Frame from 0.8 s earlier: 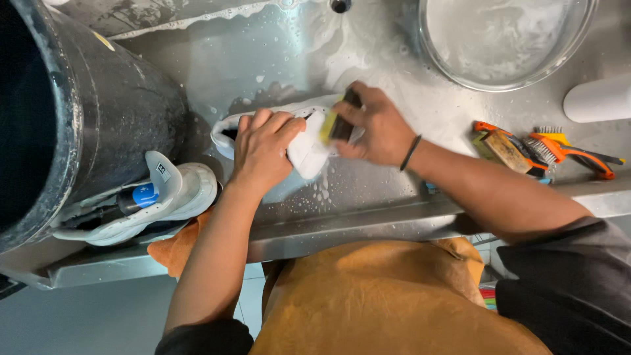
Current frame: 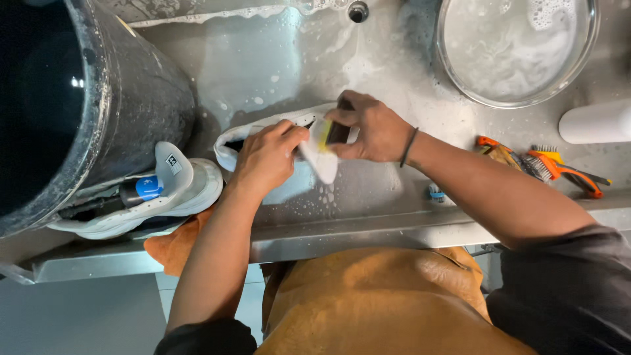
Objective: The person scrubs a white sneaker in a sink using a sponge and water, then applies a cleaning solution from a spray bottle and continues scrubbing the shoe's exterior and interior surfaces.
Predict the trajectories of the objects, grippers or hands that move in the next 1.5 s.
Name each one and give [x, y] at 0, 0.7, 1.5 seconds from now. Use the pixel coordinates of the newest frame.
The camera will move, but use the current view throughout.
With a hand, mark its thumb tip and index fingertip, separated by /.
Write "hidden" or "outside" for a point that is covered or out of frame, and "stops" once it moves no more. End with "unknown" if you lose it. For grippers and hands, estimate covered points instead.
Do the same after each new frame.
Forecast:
dark scrub brush with yellow bristles: [335, 130] [387, 79] [354, 122]
left hand: [287, 151]/[304, 143] [289, 154]/[305, 146] [299, 153]/[323, 153]
right hand: [336, 132]/[341, 108] [386, 100]/[389, 67] [356, 143]/[352, 106]

